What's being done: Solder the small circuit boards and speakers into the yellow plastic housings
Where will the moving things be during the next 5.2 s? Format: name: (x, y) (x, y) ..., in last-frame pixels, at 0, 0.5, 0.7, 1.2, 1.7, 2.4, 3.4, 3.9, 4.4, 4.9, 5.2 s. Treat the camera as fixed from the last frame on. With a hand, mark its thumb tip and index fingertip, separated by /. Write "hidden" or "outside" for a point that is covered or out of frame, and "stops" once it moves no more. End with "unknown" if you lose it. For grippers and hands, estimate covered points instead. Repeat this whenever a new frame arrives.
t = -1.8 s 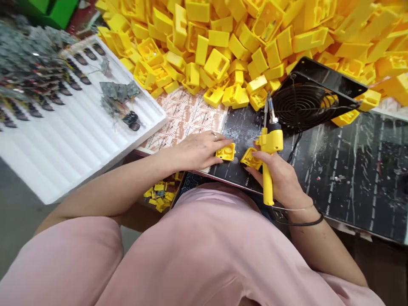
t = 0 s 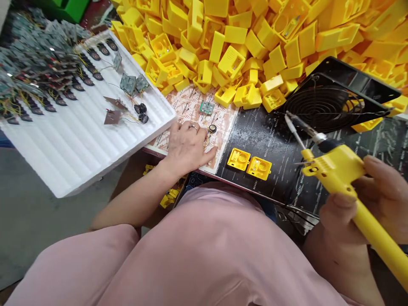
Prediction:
yellow soldering gun: (338, 170) (343, 179) (313, 184) (278, 180) (283, 182) (293, 181) (271, 186) (299, 183) (280, 152) (267, 124) (329, 164)
yellow plastic housing: (259, 167) (259, 167) (259, 167) (259, 167) (259, 167) (259, 167) (259, 167) (259, 167) (258, 168) (243, 149) (243, 149)
green circuit board with speaker: (207, 108) (207, 108) (207, 108) (207, 108) (207, 108) (207, 108) (207, 108) (207, 108) (207, 108) (214, 156) (216, 155)
left hand: (213, 144)/(202, 138) (213, 144)/(212, 147) (224, 151)/(222, 155) (227, 151)/(226, 154) (228, 151)/(227, 155) (228, 151)/(227, 155) (227, 157)/(224, 161) (227, 157)/(224, 160) (203, 127)/(215, 126) (213, 135)/(215, 136) (225, 135)/(223, 139)
right hand: (322, 190)/(379, 162) outside/(344, 168) (313, 190)/(341, 176) (272, 192)/(288, 197) (279, 193)/(294, 199) (288, 193)/(305, 189) (267, 203)/(282, 205) (297, 199)/(317, 190) (264, 179)/(266, 168) (245, 155)/(245, 138) (323, 185)/(350, 150)

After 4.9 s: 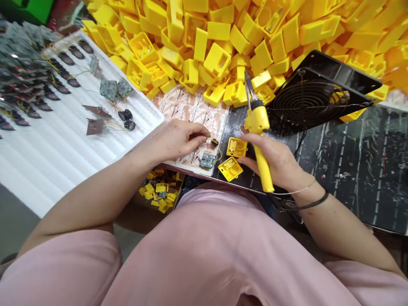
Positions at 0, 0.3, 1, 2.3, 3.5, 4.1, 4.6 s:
yellow soldering gun: (258, 122) (319, 159) (285, 163) (290, 161) (292, 170) (278, 173) hidden
left hand: (204, 137)/(207, 137) (217, 135)/(216, 139) (224, 141)/(224, 144) (224, 137)/(223, 140) (225, 145)/(221, 148) stops
right hand: (239, 155)/(237, 138) (315, 179)/(338, 143) (284, 173)/(299, 159) (286, 172)/(311, 153) (295, 183)/(298, 185) (275, 184)/(290, 182) unknown

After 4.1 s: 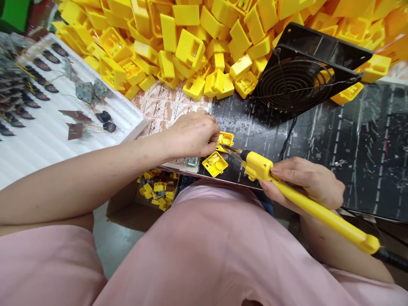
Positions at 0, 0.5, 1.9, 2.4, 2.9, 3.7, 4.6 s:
yellow soldering gun: (259, 167) hidden (333, 154) (274, 130) (239, 116) (240, 94) (270, 129)
yellow plastic housing: hidden hidden hidden (229, 145) (183, 136) (200, 149) (222, 150)
yellow plastic housing: hidden hidden hidden (232, 124) (216, 133) (220, 158) (248, 147)
left hand: (210, 140)/(207, 144) (210, 140)/(207, 144) (220, 108)/(218, 86) (225, 149)/(231, 129) (184, 137)/(187, 113) (205, 163)/(213, 144) (215, 159)/(218, 137)

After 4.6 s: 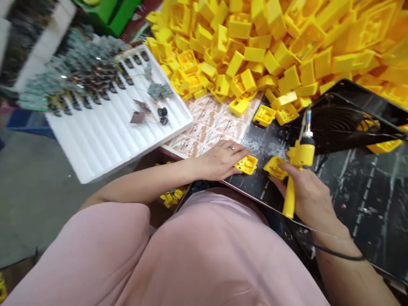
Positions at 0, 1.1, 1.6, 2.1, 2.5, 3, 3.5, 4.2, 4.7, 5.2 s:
yellow soldering gun: (302, 156) (254, 138) (267, 143) (320, 172) (331, 185) (327, 187) (282, 195) (299, 198) (297, 195) (295, 192)
left hand: (241, 171)/(247, 151) (148, 96)/(151, 97) (219, 141)/(233, 126) (213, 133)/(211, 140) (228, 148)/(230, 148) (234, 157)/(235, 160) stops
right hand: (275, 178)/(276, 167) (242, 167)/(239, 153) (244, 174)/(245, 158) (318, 193)/(351, 159) (404, 196)/(350, 177) (351, 193)/(342, 181) (281, 207)/(292, 210) (300, 213)/(302, 214) unknown

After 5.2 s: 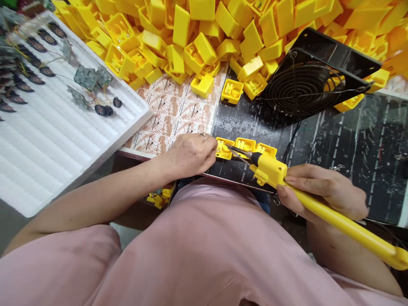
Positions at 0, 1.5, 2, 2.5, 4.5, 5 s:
yellow soldering gun: (271, 172) hidden hidden (294, 156) (307, 144) (319, 162)
bunch of green circuit boards with speakers: (93, 78) (93, 78) (93, 78) (93, 78) (181, 99) (186, 108)
left hand: (210, 148)/(209, 150) (215, 138)/(213, 141) (214, 138)/(211, 141) (215, 138)/(212, 141) (178, 120)/(180, 118) (210, 139)/(212, 144)

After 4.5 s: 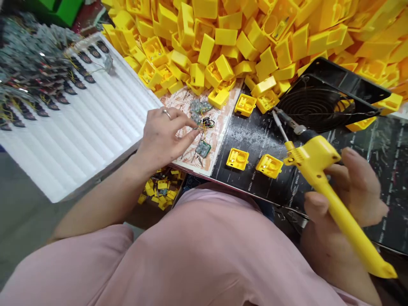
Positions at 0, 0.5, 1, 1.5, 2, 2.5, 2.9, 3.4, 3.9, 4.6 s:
yellow soldering gun: (316, 160) (327, 178) (286, 184) (272, 180) (281, 181) (296, 168) (265, 144) (263, 140) (271, 144) (315, 197)
green circuit board with speaker and brown back: (203, 149) (203, 149) (203, 149) (203, 149) (203, 149) (203, 149) (203, 149) (203, 149) (231, 155) hidden
bunch of green circuit boards with speakers: (200, 110) (204, 118) (204, 118) (204, 118) (204, 118) (204, 118) (204, 116) (192, 116) (180, 116) (180, 116)
left hand: (195, 128)/(195, 126) (221, 147)/(222, 151) (230, 149)/(229, 153) (232, 147)/(227, 151) (232, 147)/(227, 150) (232, 146)/(229, 145) (205, 136)/(212, 123) (200, 126)/(205, 116) (237, 141)/(238, 143) (224, 157)/(220, 162)
right hand: (303, 186)/(355, 156) (368, 181)/(348, 166) (288, 194)/(306, 181) (269, 194)/(281, 200) (283, 192)/(293, 198) (274, 201)/(294, 169) (244, 172)/(245, 161) (239, 171)/(242, 156) (245, 172)/(247, 159) (308, 214)/(339, 193)

